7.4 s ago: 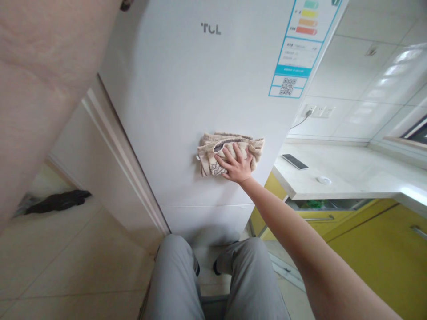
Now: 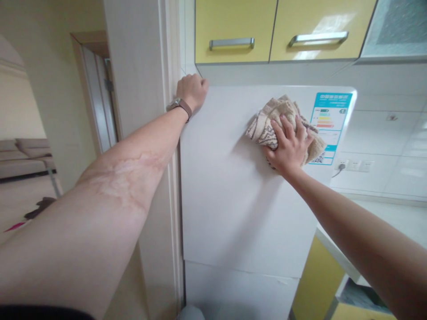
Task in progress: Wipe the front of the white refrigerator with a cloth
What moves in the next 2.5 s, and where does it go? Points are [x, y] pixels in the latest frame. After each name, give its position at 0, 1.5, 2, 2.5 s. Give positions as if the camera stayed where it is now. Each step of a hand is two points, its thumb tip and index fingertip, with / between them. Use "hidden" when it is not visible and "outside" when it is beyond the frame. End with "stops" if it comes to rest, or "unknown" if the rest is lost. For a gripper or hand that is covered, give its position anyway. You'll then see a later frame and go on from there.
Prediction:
beige patterned cloth: [284, 130] [241, 179] [226, 122] [201, 188]
right hand: [266, 145]/[272, 122] [238, 189]/[224, 185] [211, 139]/[205, 119] [193, 202]/[183, 192]

